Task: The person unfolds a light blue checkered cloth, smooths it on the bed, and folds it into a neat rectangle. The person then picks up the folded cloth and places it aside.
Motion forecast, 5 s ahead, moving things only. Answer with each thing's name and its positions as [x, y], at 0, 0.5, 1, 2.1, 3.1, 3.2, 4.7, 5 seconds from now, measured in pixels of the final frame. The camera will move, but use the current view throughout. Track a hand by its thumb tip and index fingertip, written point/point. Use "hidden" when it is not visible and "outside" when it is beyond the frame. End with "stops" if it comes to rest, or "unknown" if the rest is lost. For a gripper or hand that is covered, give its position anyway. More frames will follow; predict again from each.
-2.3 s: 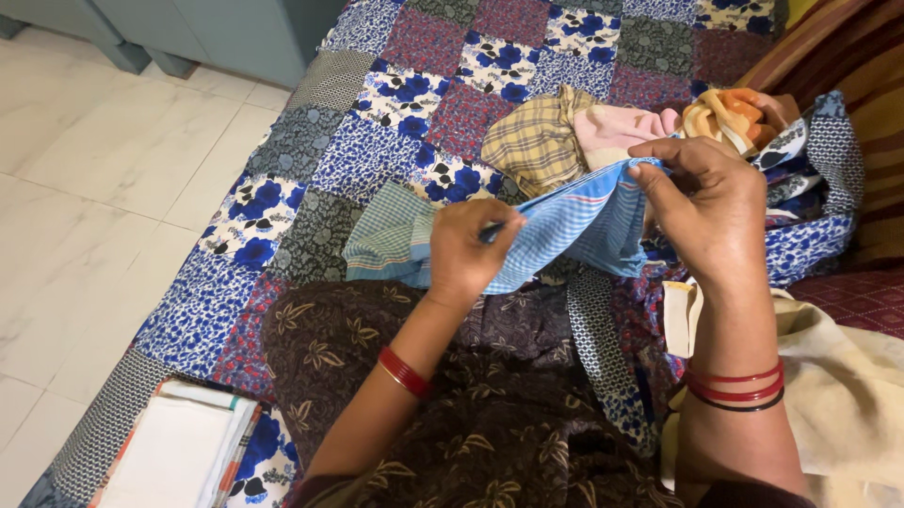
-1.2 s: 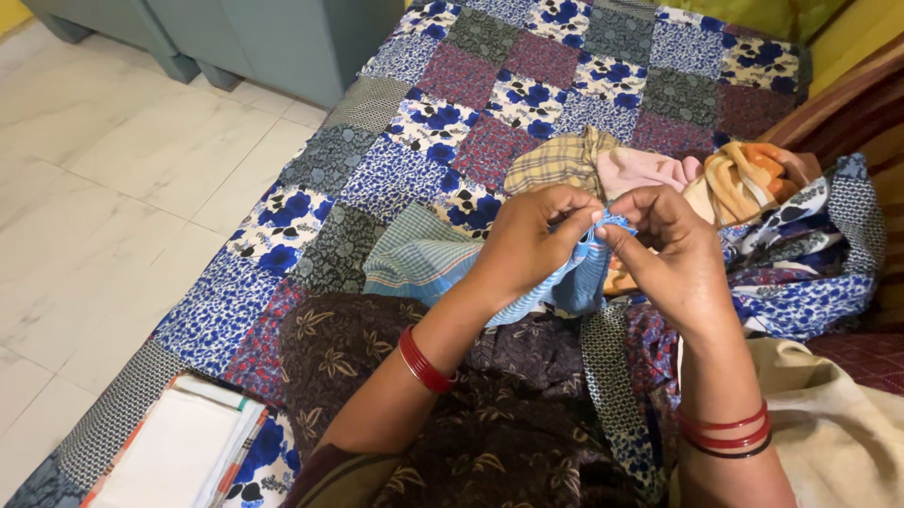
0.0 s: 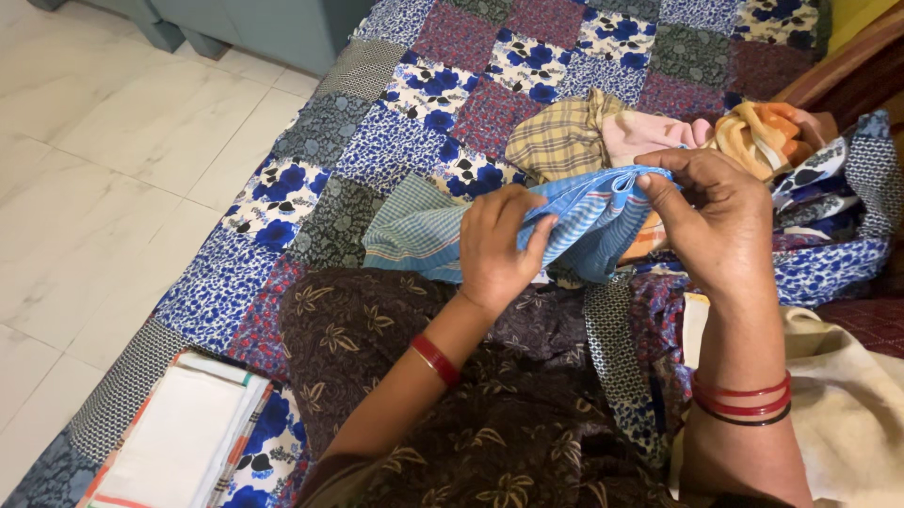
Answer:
light blue checkered cloth: [565, 223] [563, 228] [573, 211] [566, 226] [561, 232] [557, 233] [556, 281] [563, 286]
left hand: [552, 220]/[539, 203] [532, 233]/[539, 219] [565, 223]/[542, 200] [540, 210]/[540, 201] [536, 241]/[534, 232] [532, 241]/[530, 231] [578, 225]/[571, 219] [580, 249]/[573, 240]
right hand: [643, 180]/[644, 171] [650, 175]/[650, 161] [630, 176]/[632, 159] [649, 177]/[648, 164] [662, 177]/[663, 162] [663, 178]/[664, 164] [591, 251]/[595, 235] [585, 266]/[583, 227]

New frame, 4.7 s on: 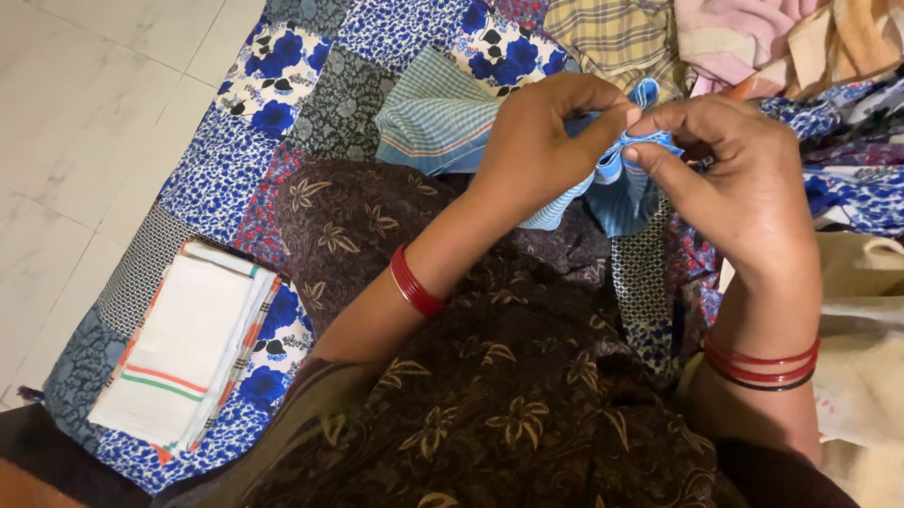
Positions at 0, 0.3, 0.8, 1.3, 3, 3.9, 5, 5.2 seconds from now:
light blue checkered cloth: [586, 188] [594, 195] [592, 174] [568, 163] [566, 119] [574, 126] [593, 178] [599, 169]
left hand: [626, 116]/[619, 107] [624, 148]/[617, 136] [588, 164]/[581, 137] [539, 185]/[549, 152] [539, 59]/[523, 39] unknown
right hand: [638, 152]/[647, 130] [627, 171]/[634, 118] [644, 153]/[639, 131] [647, 150]/[651, 126] [749, 77]/[748, 72] [769, 85]/[765, 86] [646, 115]/[646, 98] [691, 96]/[689, 89]

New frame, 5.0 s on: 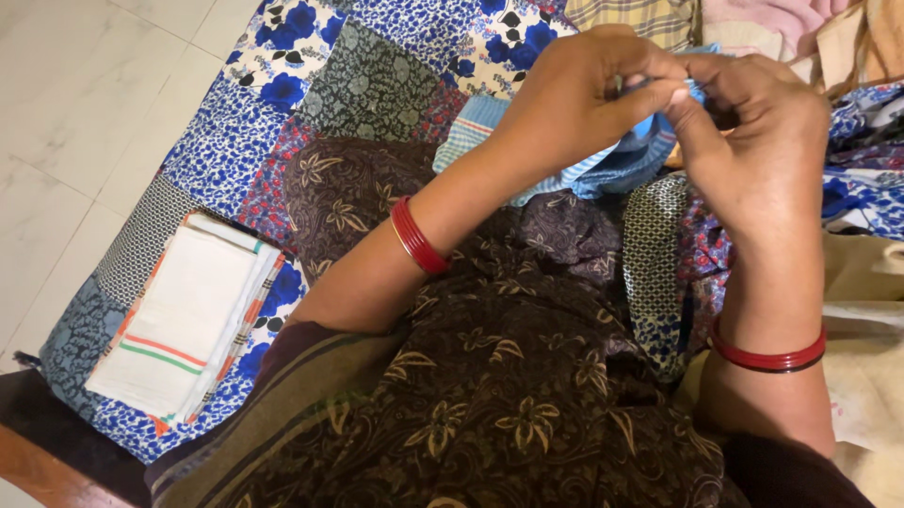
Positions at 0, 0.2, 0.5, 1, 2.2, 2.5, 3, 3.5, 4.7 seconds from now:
light blue checkered cloth: [614, 158] [621, 149] [671, 116] [713, 120] [666, 109] [673, 108] [684, 110] [647, 114] [665, 93]
left hand: [672, 97]/[672, 76] [660, 100]/[662, 59] [597, 137]/[601, 99] [562, 163]/[561, 141] [643, 154]/[629, 137] [669, 186]/[640, 143] [613, 69]/[612, 9] [630, 28]/[625, 34] [583, 27]/outside
right hand: [677, 92]/[679, 74] [726, 74]/[725, 65] [875, 37]/[852, 32] outside/[887, 49] [773, 102]/[776, 72] [780, 100]/[782, 72] [841, 65]/[846, 56] [798, 108]/[800, 80] [838, 57]/[836, 26]

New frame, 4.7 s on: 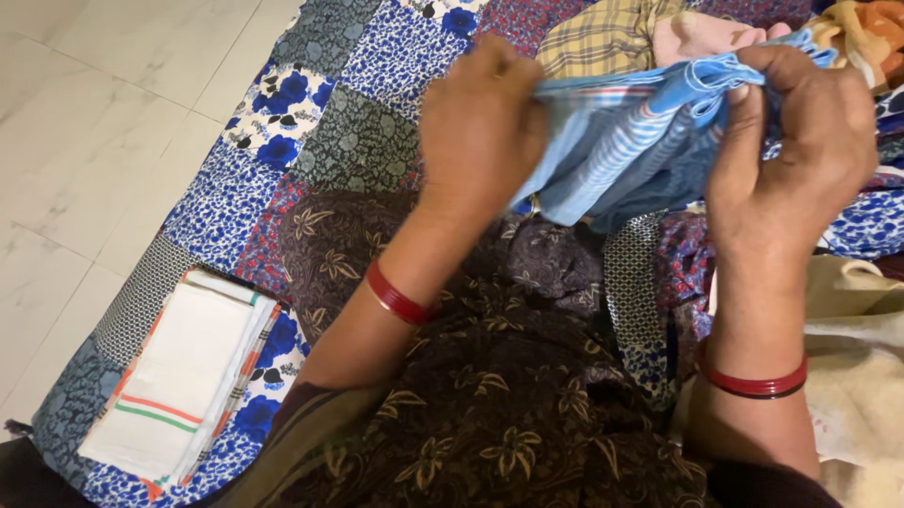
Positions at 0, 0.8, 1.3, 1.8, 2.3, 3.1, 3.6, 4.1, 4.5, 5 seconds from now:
light blue checkered cloth: [607, 148] [626, 104] [567, 142] outside [494, 26] [483, 22] [478, 26] [433, 113] [457, 151] [473, 21]
left hand: [533, 99]/[540, 77] [442, 25]/outside [391, 2]/outside unknown
right hand: [742, 114]/[735, 91] [783, 80]/[773, 50] [771, 92]/[762, 68] outside [585, 147]/[589, 143] [580, 103]/[584, 97] [536, 157]/[531, 151] [511, 131]/[534, 120] [479, 131]/[493, 138] [559, 62]/[571, 43]

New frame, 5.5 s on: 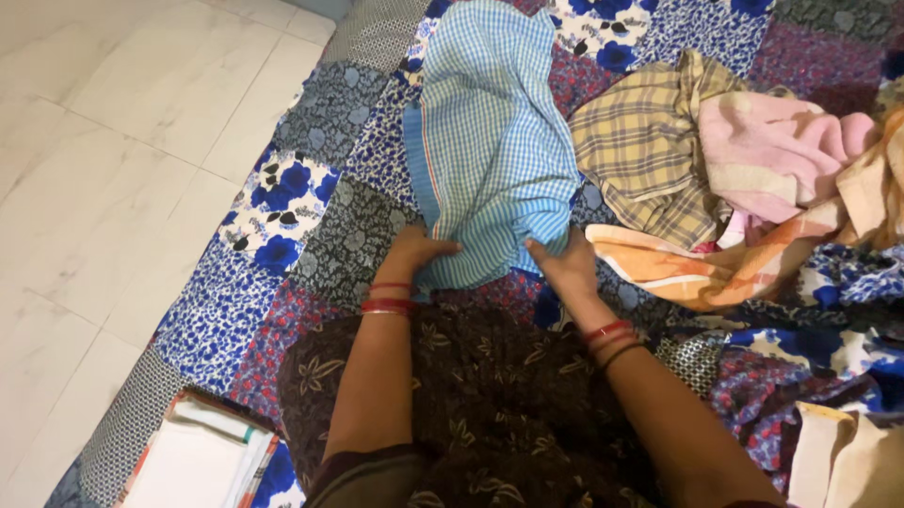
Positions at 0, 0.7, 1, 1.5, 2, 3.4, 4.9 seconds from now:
light blue checkered cloth: [492, 155] [499, 26] outside [499, 129] [503, 149] [500, 172] [498, 150]
left hand: [457, 249]/[434, 235] [414, 97]/[414, 87] outside [419, 220]/[397, 216] [480, 246]/[484, 228] [472, 269]/[474, 256] [460, 216]/[433, 184]
right hand: [532, 240]/[576, 225] outside outside [582, 237]/[582, 239] [527, 256]/[517, 228] [609, 254]/[612, 255] [568, 224]/[591, 194]

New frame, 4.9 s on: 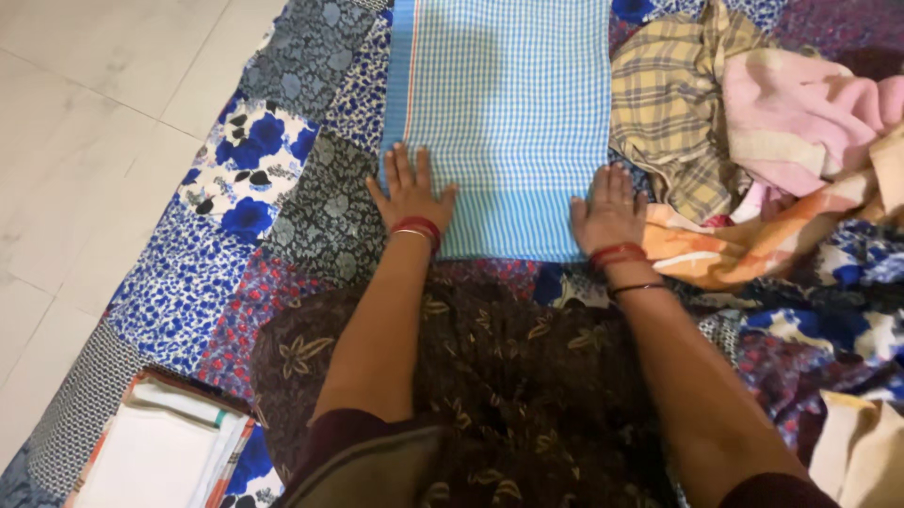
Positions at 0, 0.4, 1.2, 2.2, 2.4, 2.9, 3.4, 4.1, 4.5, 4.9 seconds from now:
light blue checkered cloth: [499, 113] [495, 132] [505, 127] [514, 130] [509, 138] [504, 141] [506, 144] [491, 123] [496, 139] [503, 156]
left hand: [454, 188]/[424, 150] [508, 266]/[509, 219] [483, 261]/[493, 241] [515, 219]/[508, 182] [473, 206]/[450, 167] [465, 196]/[447, 159] [492, 166]/[483, 130] [459, 238]/[417, 194] [429, 199]/[385, 180] [423, 204]/[368, 171]
right hand: [573, 198]/[599, 166] [601, 233]/[618, 216] [567, 287]/[557, 237] [509, 219]/[510, 181] [531, 212]/[553, 174] [533, 212]/[553, 174] [516, 170]/[534, 135] [529, 257]/[558, 209] [586, 224]/[613, 204] [592, 232]/[604, 212]

